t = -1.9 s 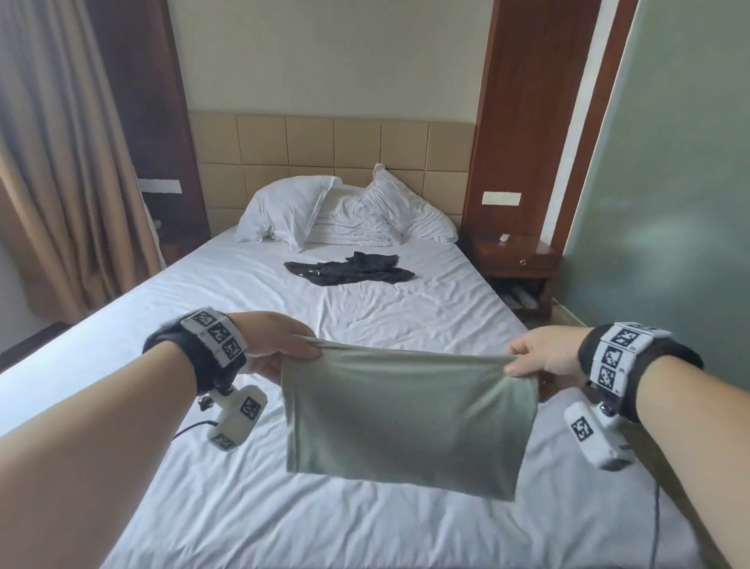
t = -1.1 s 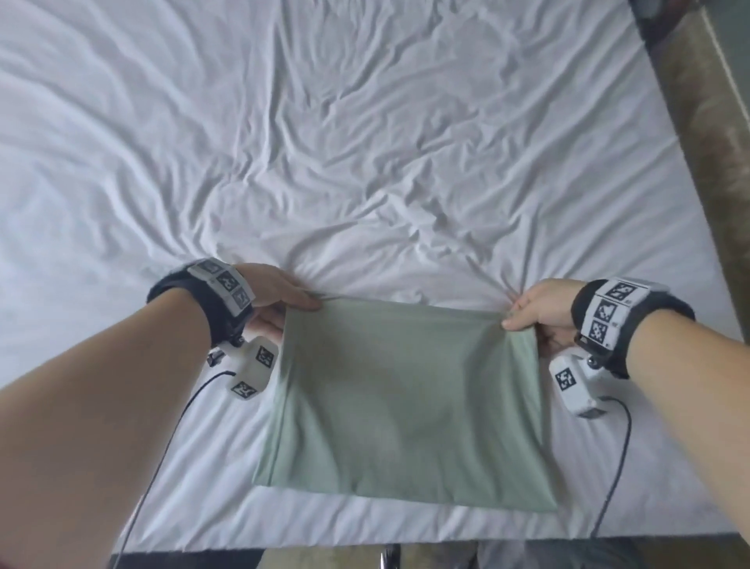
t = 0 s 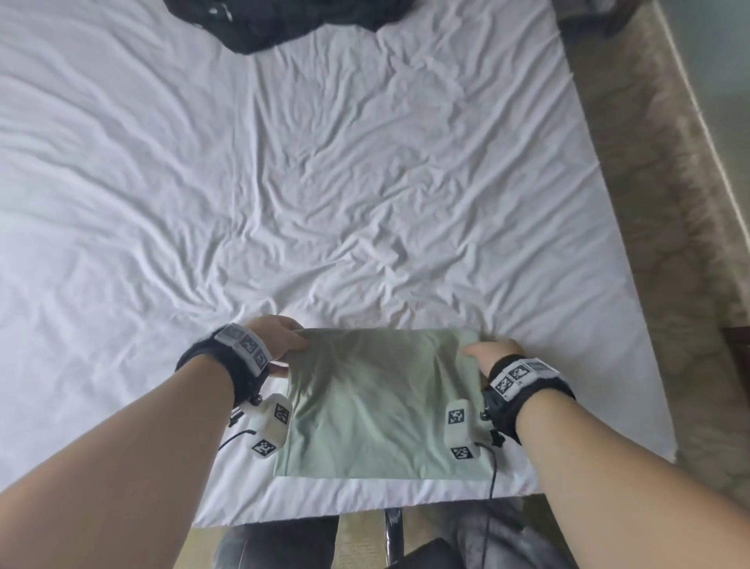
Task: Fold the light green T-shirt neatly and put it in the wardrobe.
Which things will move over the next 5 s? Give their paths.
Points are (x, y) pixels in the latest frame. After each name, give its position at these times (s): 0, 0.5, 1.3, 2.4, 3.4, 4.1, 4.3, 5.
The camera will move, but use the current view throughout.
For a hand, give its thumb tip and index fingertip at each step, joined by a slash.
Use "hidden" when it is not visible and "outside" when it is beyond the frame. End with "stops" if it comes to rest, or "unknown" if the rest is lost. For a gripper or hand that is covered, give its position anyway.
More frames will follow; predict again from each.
light green T-shirt: (384, 404) (496, 259) hidden hidden hidden hidden hidden hidden
left hand: (305, 346)/(308, 342) (342, 231)/(343, 229) unknown
right hand: (461, 351)/(480, 353) (669, 249)/(662, 247) unknown

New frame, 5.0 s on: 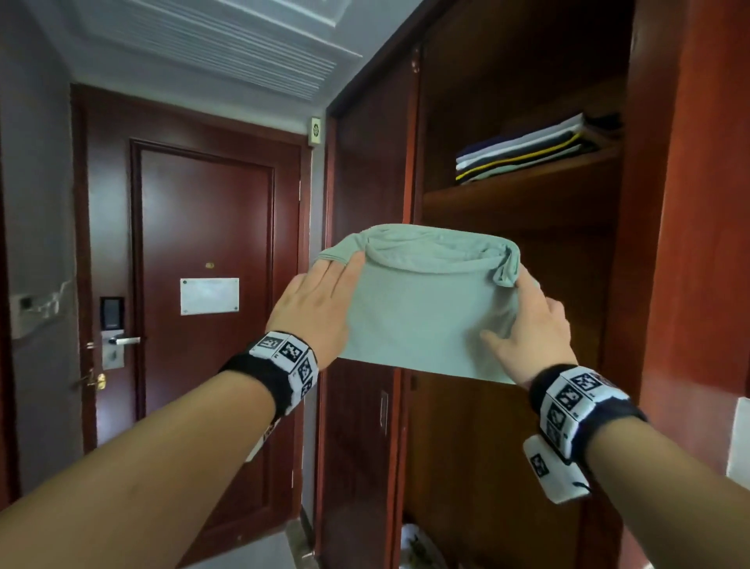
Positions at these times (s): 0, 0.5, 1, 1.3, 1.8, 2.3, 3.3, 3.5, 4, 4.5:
light green T-shirt: (428, 305) (404, 204) (446, 142) (467, 112) (481, 90) (485, 86) (508, 84) (508, 89) stops
left hand: (335, 317)/(353, 248) (366, 231)/(360, 179) (418, 172)/(406, 123) (440, 146)/(427, 97) (445, 125)/(438, 80) (449, 117)/(443, 71) (466, 113)/(462, 68) (466, 114)/(461, 70) (465, 116)/(460, 74) (467, 119)/(464, 76)
right hand: (484, 325)/(510, 256) (458, 217)/(472, 149) (492, 155)/(496, 72) (514, 119)/(504, 31) (527, 89)/(515, 8) (529, 87)/(519, 8) (552, 90)/(546, 14) (550, 92)/(543, 20) (549, 98)/(554, 25) (551, 98)/(555, 26)

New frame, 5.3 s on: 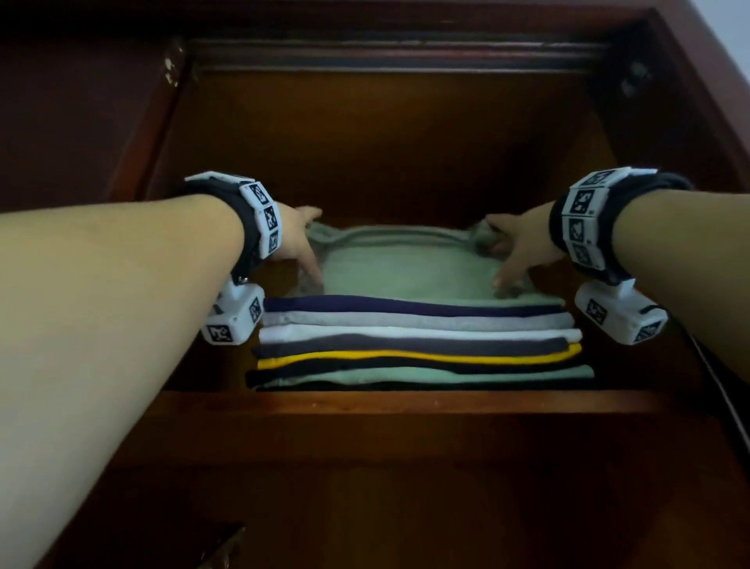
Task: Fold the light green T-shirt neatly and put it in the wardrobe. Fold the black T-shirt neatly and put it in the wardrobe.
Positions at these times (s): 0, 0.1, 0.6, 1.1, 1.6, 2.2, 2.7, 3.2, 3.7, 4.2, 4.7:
light green T-shirt: (408, 264) (490, 304) (484, 303) (395, 285) (409, 292) (417, 294) (416, 295) (414, 294) (414, 294) (414, 294) hidden
left hand: (319, 280)/(315, 214) (310, 278)/(302, 242) (295, 302)/(315, 301) (306, 287)/(299, 276) (301, 293)/(292, 291) (290, 313)/(285, 310) (251, 293)/(266, 294) (284, 254)/(264, 296) (491, 358)/(466, 391) unknown
right hand: (486, 282)/(489, 213) (490, 283)/(490, 235) (514, 311)/(499, 303) (526, 314)/(527, 314) (540, 306)/(541, 315) (556, 295)/(555, 301) (588, 278)/(577, 284) (656, 262)/(643, 301) outside unknown

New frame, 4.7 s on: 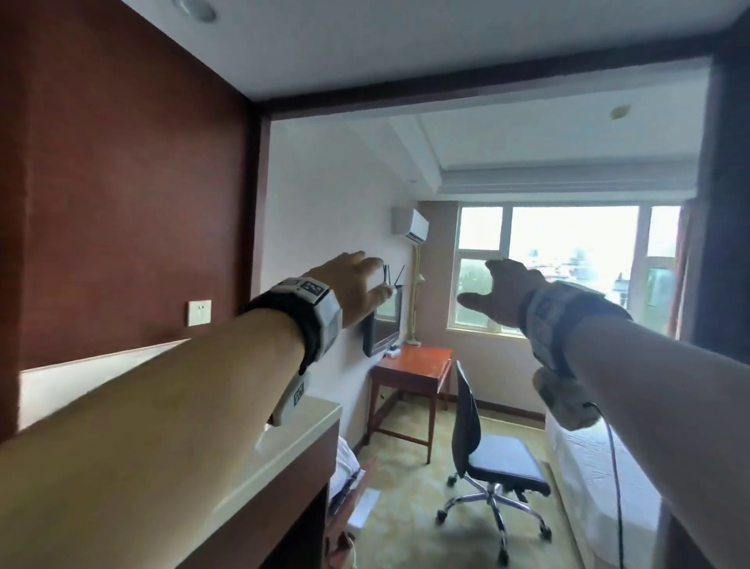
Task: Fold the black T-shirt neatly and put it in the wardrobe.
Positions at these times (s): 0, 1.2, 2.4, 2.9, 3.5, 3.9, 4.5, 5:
left hand: (393, 286)/(384, 257) (511, 315)/(511, 303) (595, 339)/(598, 335) (625, 344)/(628, 340) (675, 372)/(680, 370) (689, 390)/(695, 389) (727, 480)/(736, 474) (733, 503)/(733, 489)
right hand: (462, 296)/(492, 264) (560, 333)/(587, 321) (634, 364)/(656, 362) (670, 371)/(692, 370) (709, 404)/(733, 407) (722, 423)/(746, 428) outside outside

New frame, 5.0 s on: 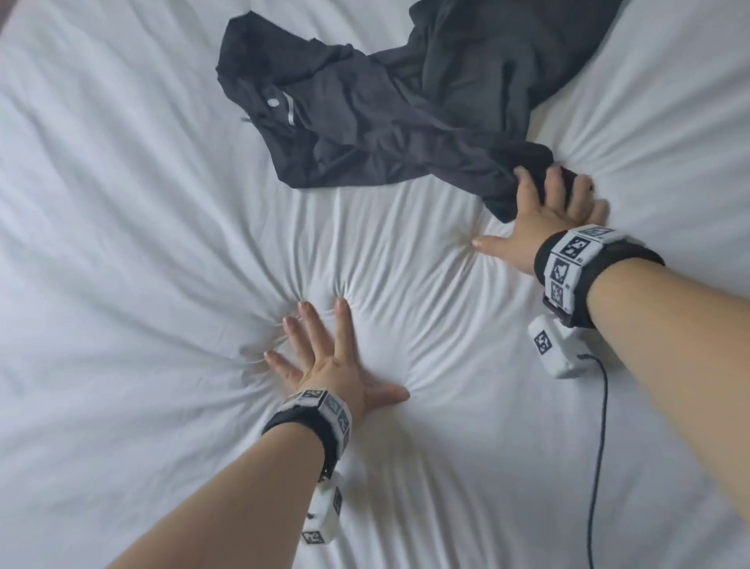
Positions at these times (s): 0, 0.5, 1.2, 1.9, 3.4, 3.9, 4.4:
black T-shirt with smiley print: (416, 106) (404, 157) (273, 413) outside hidden hidden hidden
left hand: (412, 394)/(334, 300) (413, 395)/(337, 302) (292, 526)/(288, 469) outside unknown
right hand: (470, 241)/(521, 171) (420, 277)/(413, 271) (330, 540)/(328, 528) outside unknown

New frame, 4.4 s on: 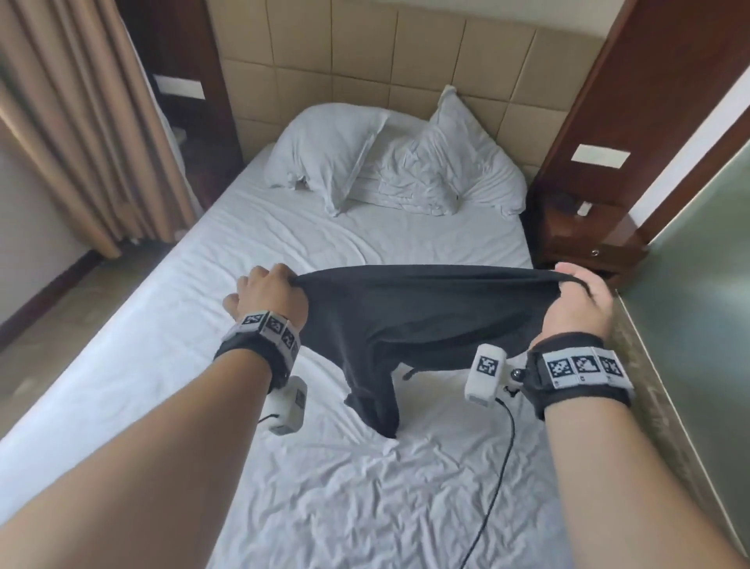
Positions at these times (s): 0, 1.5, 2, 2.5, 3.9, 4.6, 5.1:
black T-shirt with smiley print: (410, 319) (383, 441) (392, 428) (402, 415) (420, 395) (417, 419) (409, 533)
left hand: (285, 292)/(298, 282) (293, 525)/(288, 528) unknown
right hand: (554, 289)/(550, 268) (502, 493)/(498, 496) unknown

